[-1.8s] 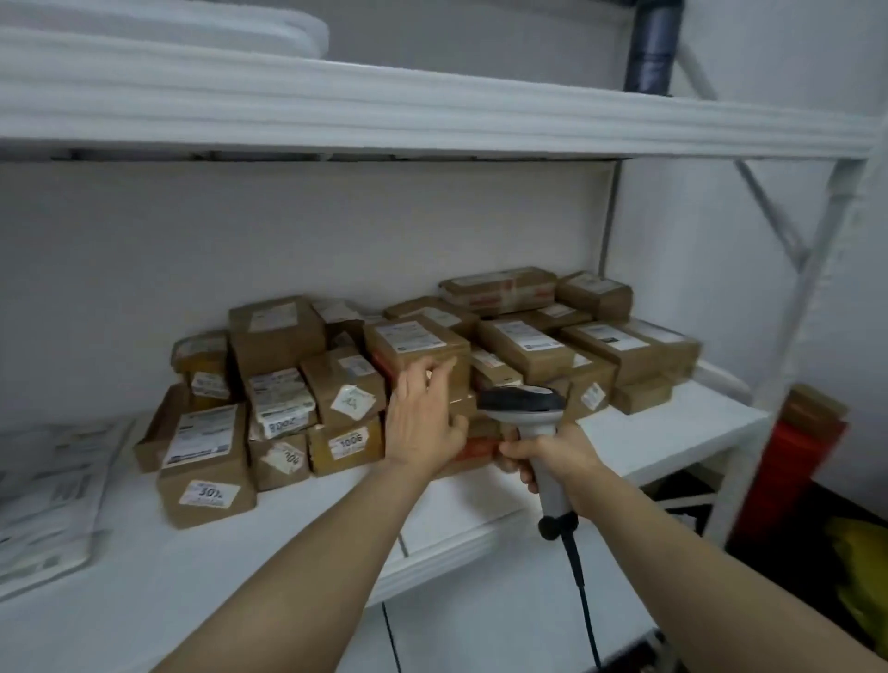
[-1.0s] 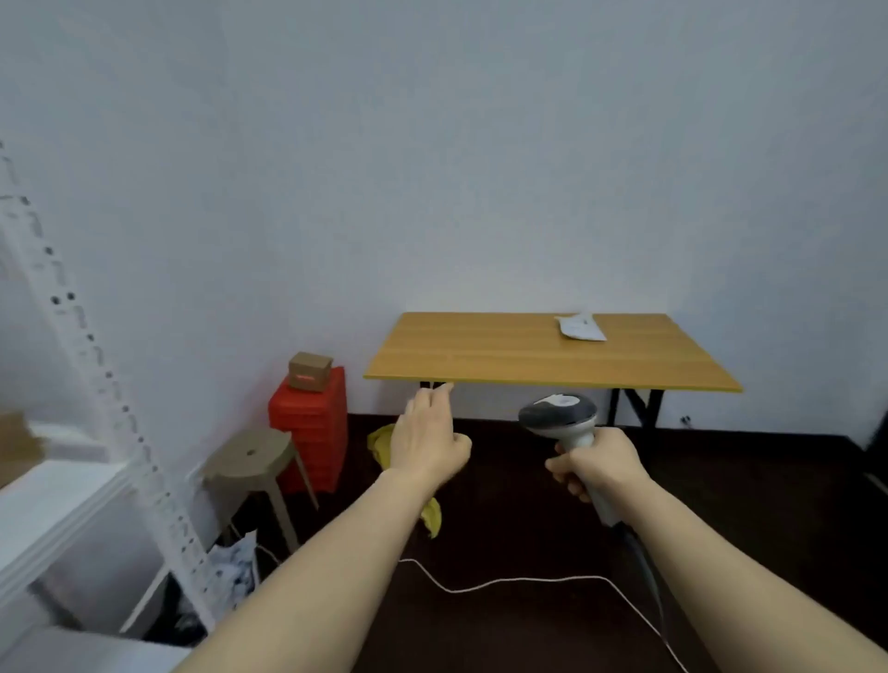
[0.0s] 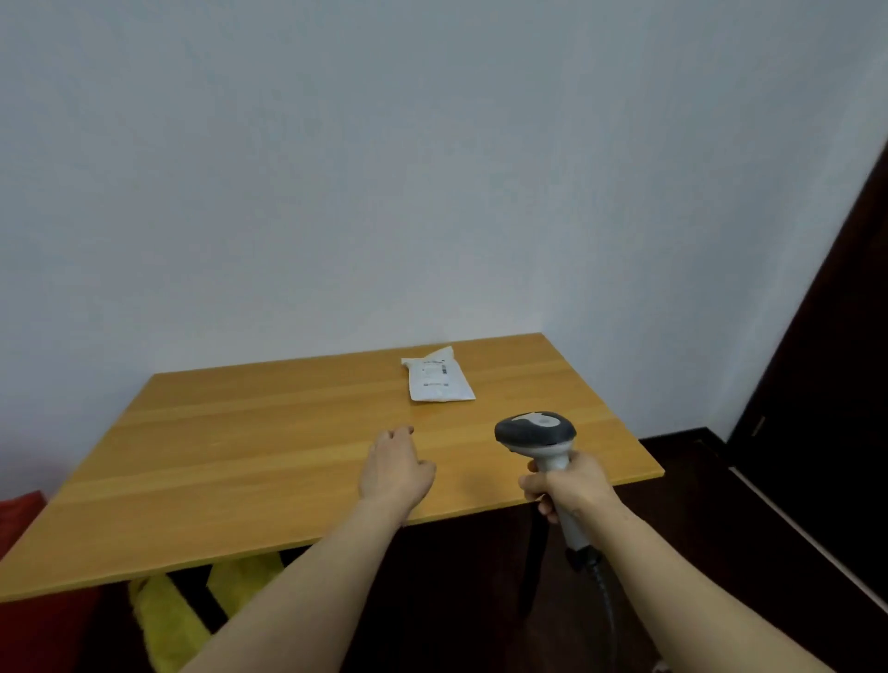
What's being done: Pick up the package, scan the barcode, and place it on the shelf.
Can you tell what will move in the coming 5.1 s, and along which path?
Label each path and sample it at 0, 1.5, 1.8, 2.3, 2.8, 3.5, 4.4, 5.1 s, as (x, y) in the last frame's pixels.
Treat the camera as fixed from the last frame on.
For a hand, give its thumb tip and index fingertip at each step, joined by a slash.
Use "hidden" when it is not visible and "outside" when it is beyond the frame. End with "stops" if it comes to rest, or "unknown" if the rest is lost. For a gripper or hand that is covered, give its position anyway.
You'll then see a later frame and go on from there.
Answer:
gray and black barcode scanner: (548, 457) (488, 358) (482, 336) (446, 327) (410, 331) (373, 323) (282, 438) hidden
white plastic mailer package: (437, 377) (439, 368) (424, 345) (354, 351) (303, 357) (264, 354) (99, 536) hidden
left hand: (424, 458)/(408, 424) (436, 381)/(429, 386) (417, 370)/(409, 367) (358, 382)/(343, 379) (310, 390)/(294, 386) (271, 389)/(256, 386) (104, 581)/(81, 584) unknown
right hand: (523, 483)/(530, 478) (473, 369)/(477, 369) (465, 351)/(470, 349) (426, 351)/(437, 348) (389, 358)/(399, 357) (349, 352)/(357, 350) (268, 492)/(267, 477) unknown

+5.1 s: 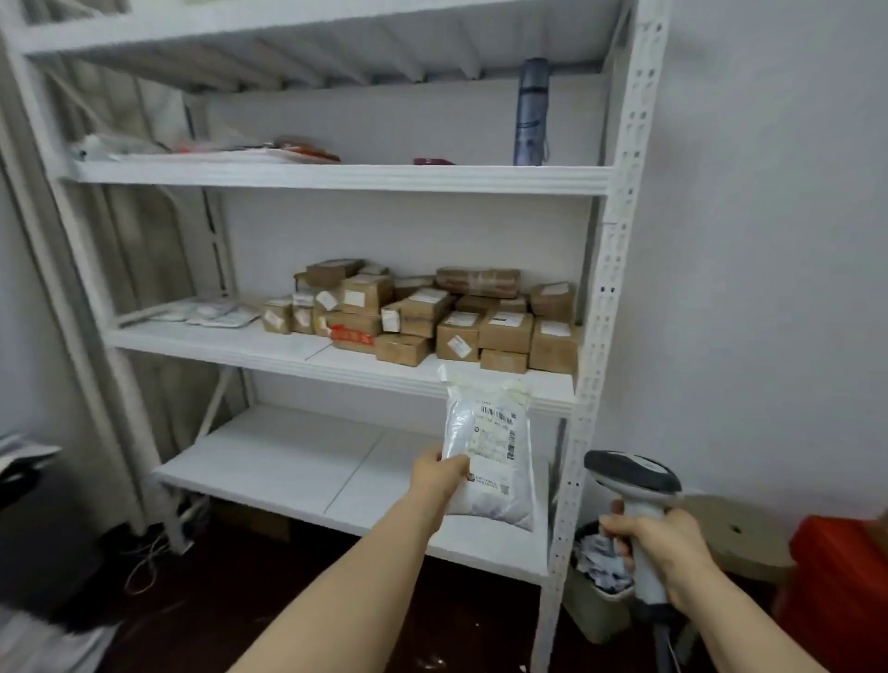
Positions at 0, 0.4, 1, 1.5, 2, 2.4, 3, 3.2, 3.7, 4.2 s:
gray and black barcode scanner: (640, 506) (375, 416) (274, 339) (242, 324) (214, 315) (215, 317) (232, 328) (272, 341) (417, 409) (619, 541)
white plastic mailer package: (488, 448) (267, 406) (178, 341) (160, 322) (150, 320) (155, 320) (154, 319) (154, 319) hidden hidden
left hand: (464, 474)/(466, 459) (232, 421)/(229, 415) (161, 351)/(164, 347) (144, 329)/(136, 328) (149, 330)/(130, 325) (158, 327)/(136, 327) (186, 323)/(163, 315) (238, 330)/(234, 318) (396, 374)/(410, 367) (586, 451)/(608, 452)
right hand: (602, 533)/(611, 523) (351, 446)/(355, 434) (259, 357)/(261, 350) (230, 336)/(230, 332) (202, 328)/(202, 324) (202, 329)/(203, 325) (217, 339)/(220, 336) (256, 353)/(261, 350) (399, 423)/(400, 420) (602, 522)/(610, 532)

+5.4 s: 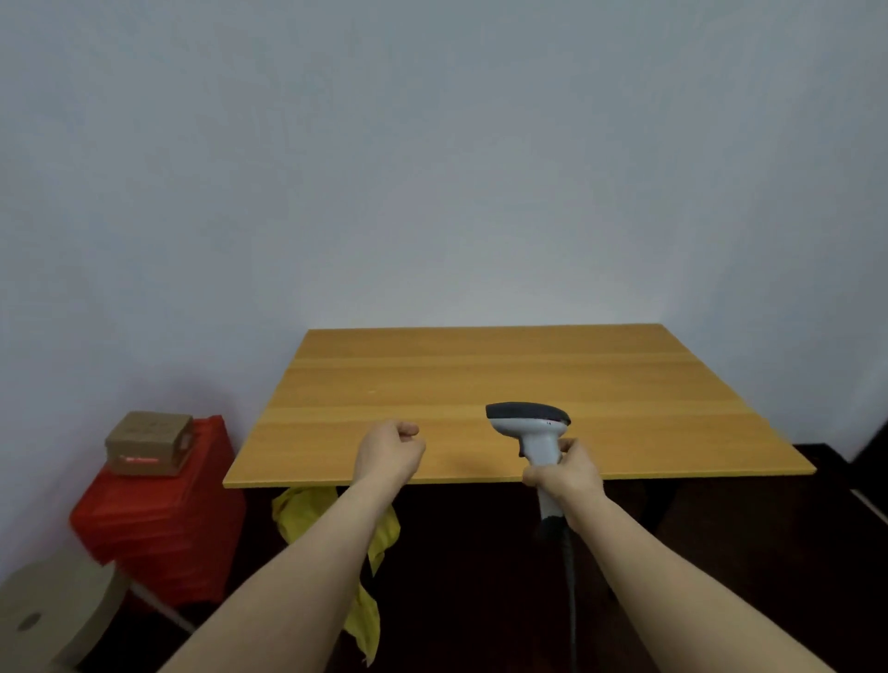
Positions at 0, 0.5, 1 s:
gray and black barcode scanner: (538, 443) (488, 376) (487, 392)
left hand: (411, 437)/(415, 426) (418, 368)/(420, 366) (431, 380)/(430, 379)
right hand: (523, 476)/(551, 453) (482, 390)/(501, 382) (481, 399)/(498, 397)

